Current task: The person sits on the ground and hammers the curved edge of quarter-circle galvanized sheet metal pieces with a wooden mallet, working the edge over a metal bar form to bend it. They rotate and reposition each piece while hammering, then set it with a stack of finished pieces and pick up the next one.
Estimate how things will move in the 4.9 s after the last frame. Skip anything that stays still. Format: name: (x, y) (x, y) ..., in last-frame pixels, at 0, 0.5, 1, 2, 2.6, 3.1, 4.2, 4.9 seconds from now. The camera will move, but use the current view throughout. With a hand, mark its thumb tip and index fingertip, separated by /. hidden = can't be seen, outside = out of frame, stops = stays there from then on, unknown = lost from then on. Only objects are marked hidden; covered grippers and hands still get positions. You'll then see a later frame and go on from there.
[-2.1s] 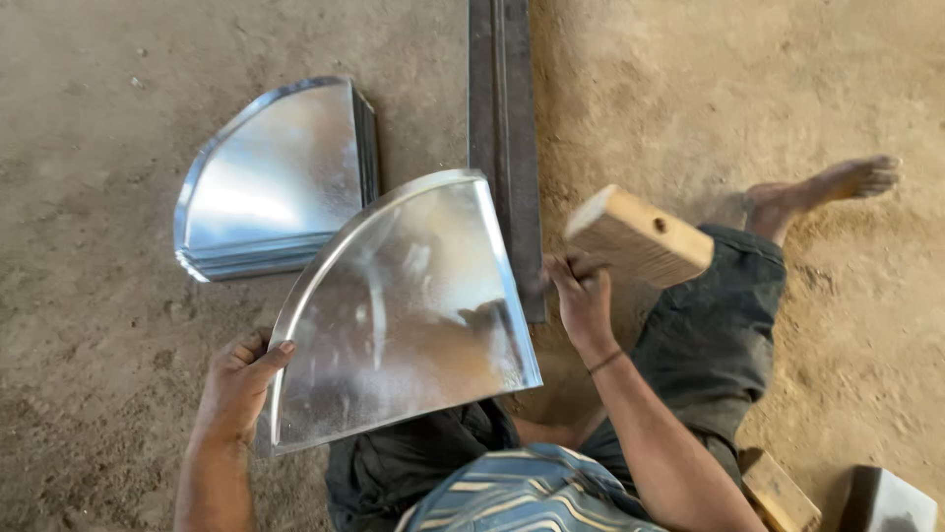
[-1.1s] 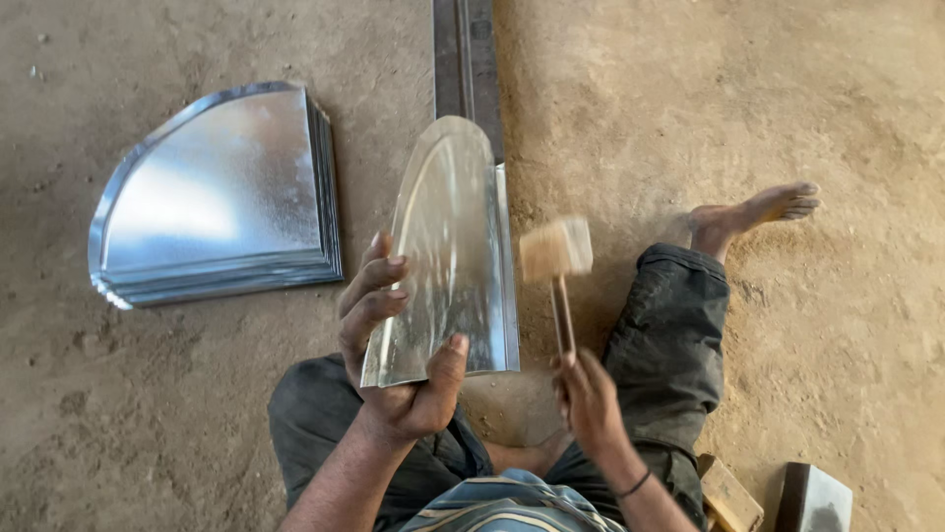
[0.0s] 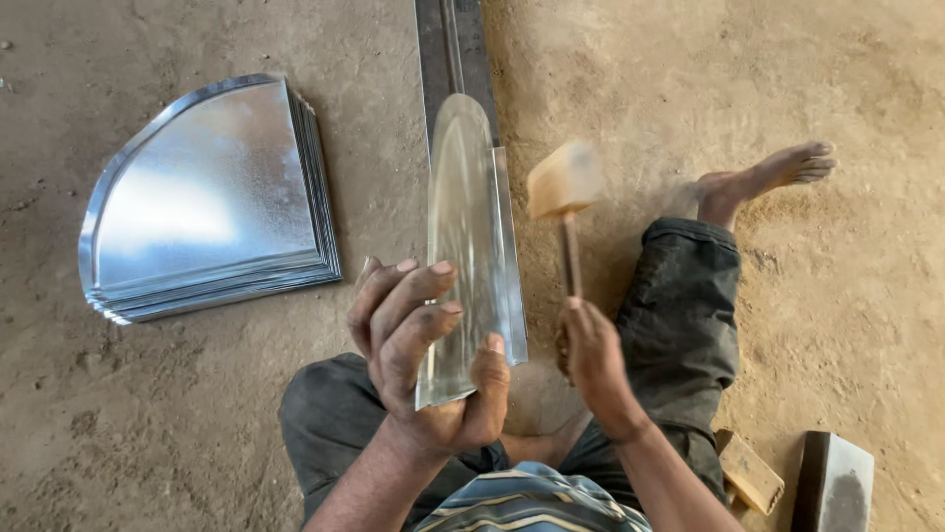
wooden mallet: (564, 185) (624, 245) (645, 279) (534, 253) (525, 187) (500, 163) (515, 251) (560, 297)
quarter-circle galvanized metal sheet: (468, 251) (459, 220) (452, 226) (462, 242) (472, 269) (471, 268) (471, 268) (465, 212)
left hand: (488, 337)/(450, 312) (476, 302)/(435, 276) (469, 287)/(425, 257) (478, 336)/(441, 313) (501, 359)/(462, 347) (500, 366)/(463, 351) (497, 363)/(449, 356) (478, 274)/(440, 237)
right hand: (578, 303)/(566, 331) (583, 351)/(571, 367) (604, 396)/(588, 417) (571, 371)/(561, 383) (550, 311)/(541, 335) (537, 253)/(528, 280) (555, 356)/(550, 381) (569, 408)/(560, 424)

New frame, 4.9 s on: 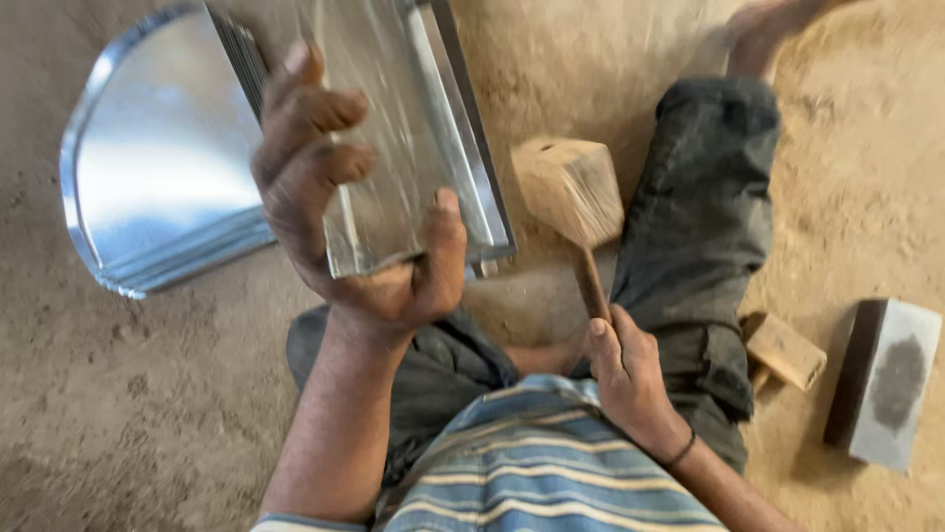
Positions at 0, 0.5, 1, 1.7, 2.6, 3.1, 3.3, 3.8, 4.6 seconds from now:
wooden mallet: (569, 195) (540, 185) (492, 221) outside (522, 42) (675, 69) (604, 66) (556, 177) (547, 155)
quarter-circle galvanized metal sheet: (391, 126) (377, 150) (370, 176) (407, 89) (421, 71) (418, 73) (411, 76) (405, 64) (422, 84)
left hand: (430, 195)/(363, 163) (291, 326)/(168, 152) (305, 242)/(295, 251) (472, 225)/(447, 193) (481, 204)/(431, 165) (463, 178)/(402, 139) (446, 172)/(388, 122) (445, 156)/(378, 117) (456, 190)/(395, 150)
right hand: (587, 310)/(582, 325) (585, 303)/(576, 317) (552, 325)/(560, 338) (609, 190)/(594, 199) (576, 184)/(570, 203) (607, 234)/(593, 250) (605, 251)/(596, 276) (605, 293)/(598, 308) (587, 273)/(582, 289)

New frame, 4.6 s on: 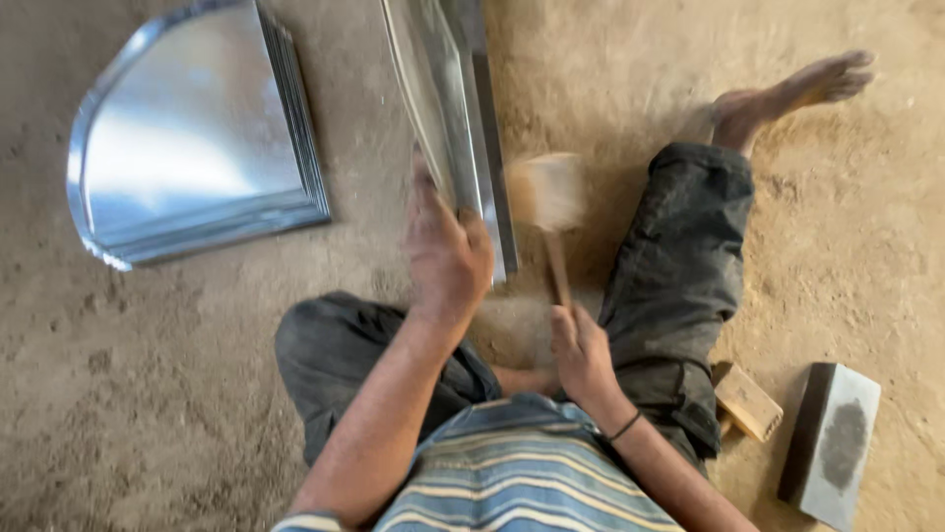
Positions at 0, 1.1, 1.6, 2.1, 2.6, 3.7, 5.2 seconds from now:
wooden mallet: (545, 195) (555, 25) (536, 117) (508, 149) (514, 45) (561, 247) (572, 286)
quarter-circle galvanized metal sheet: (446, 111) (445, 128) (445, 126) (447, 124) (448, 127) (376, 98) (436, 199)
left hand: (460, 212)/(411, 165) (477, 276)/(431, 232) (477, 270)/(433, 223) (474, 264)/(429, 216) (473, 269)/(433, 213) (421, 239)/(413, 225) (423, 268)/(392, 237)
right hand: (570, 309)/(563, 324) (539, 190)/(529, 215) (550, 261)/(547, 283) (537, 259)/(539, 282) (524, 187)/(523, 208) (567, 353)/(573, 357) unknown

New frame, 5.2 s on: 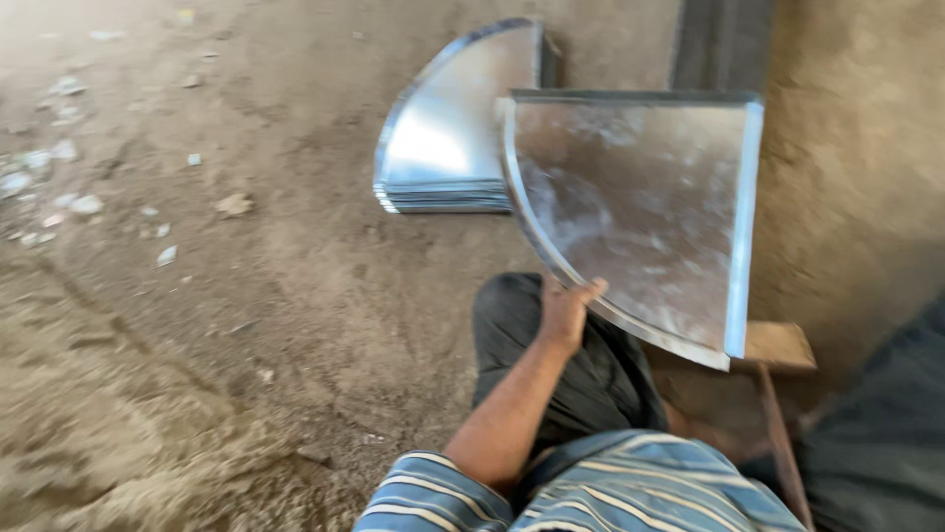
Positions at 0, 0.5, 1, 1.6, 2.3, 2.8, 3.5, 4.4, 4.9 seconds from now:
wooden mallet: (768, 349) (768, 349) (768, 349) (868, 236) (819, 153) (869, 185) (872, 242) (840, 327) (790, 299)
quarter-circle galvanized metal sheet: (642, 214) (662, 204) (642, 227) (600, 229) (590, 238) (588, 223) (592, 196) (594, 179) (585, 192)
left hand: (607, 276)/(586, 239) (625, 263)/(610, 239) (560, 235)/(572, 225) (531, 224)/(522, 212) (518, 235)/(509, 221) (518, 217)/(506, 210) (527, 185)/(509, 167) (524, 168)/(511, 158) (515, 182)/(500, 168)

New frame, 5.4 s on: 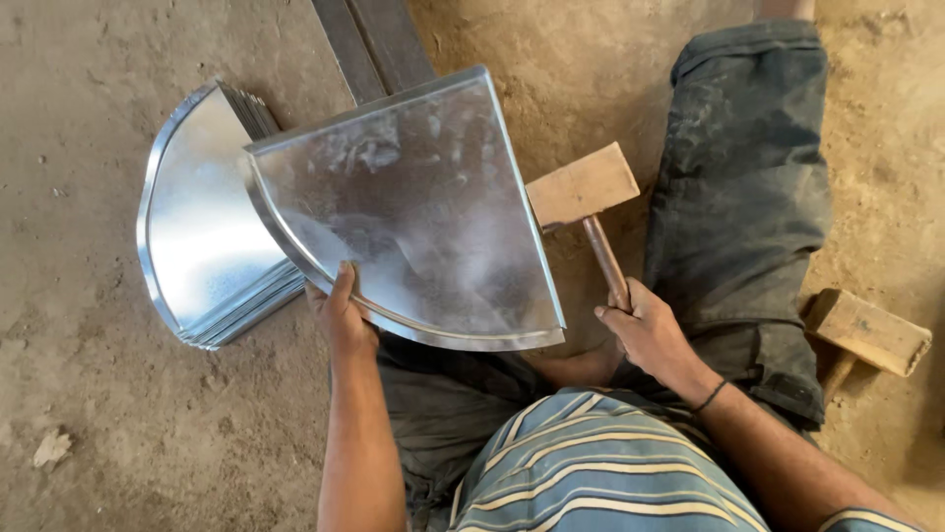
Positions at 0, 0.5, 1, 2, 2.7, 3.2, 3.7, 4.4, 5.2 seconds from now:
wooden mallet: (582, 189) (634, 187) (685, 179) (559, 151) (585, 64) (598, 153) (600, 136) (604, 103) (594, 120)
quarter-circle galvanized metal sheet: (413, 214) (400, 211) (390, 223) (420, 249) (437, 255) (276, 334) (255, 506) (210, 499) (210, 499)
quarter-circle galvanized metal sheet: (207, 219) (207, 219) (207, 219) (207, 219) (207, 219) (207, 219) (207, 219) (212, 221) (350, 288)
left hand: (350, 258)/(331, 245) (327, 281)/(325, 290) (326, 277)/(324, 283) (342, 326)/(335, 332) (348, 341)/(341, 346) (312, 447)/(322, 436) outside (321, 237)/(318, 236) (497, 264)/(485, 277)
right hand: (600, 310)/(617, 312) (654, 310)/(668, 314) (654, 329)/(668, 335) (583, 272)/(604, 273) (566, 196)/(584, 197) (612, 245)/(626, 247) unknown

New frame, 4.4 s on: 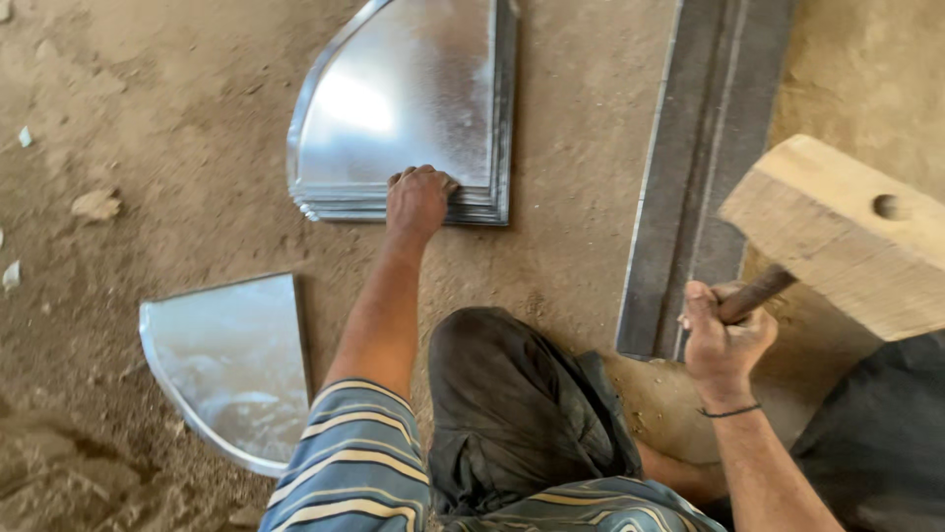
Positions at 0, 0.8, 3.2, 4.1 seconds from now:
wooden mallet: (842, 239) (808, 243) (620, 274) (823, 172)
quarter-circle galvanized metal sheet: (402, 100) (524, 265) (813, 368) (704, 339)
left hand: (453, 167)/(449, 162) (618, 310)/(600, 313) (615, 313)/(594, 278) (623, 325)/(581, 305)
right hand: (690, 273)/(697, 298) (747, 368)/(748, 375) (612, 401)/(631, 403) (779, 359)/(768, 363)

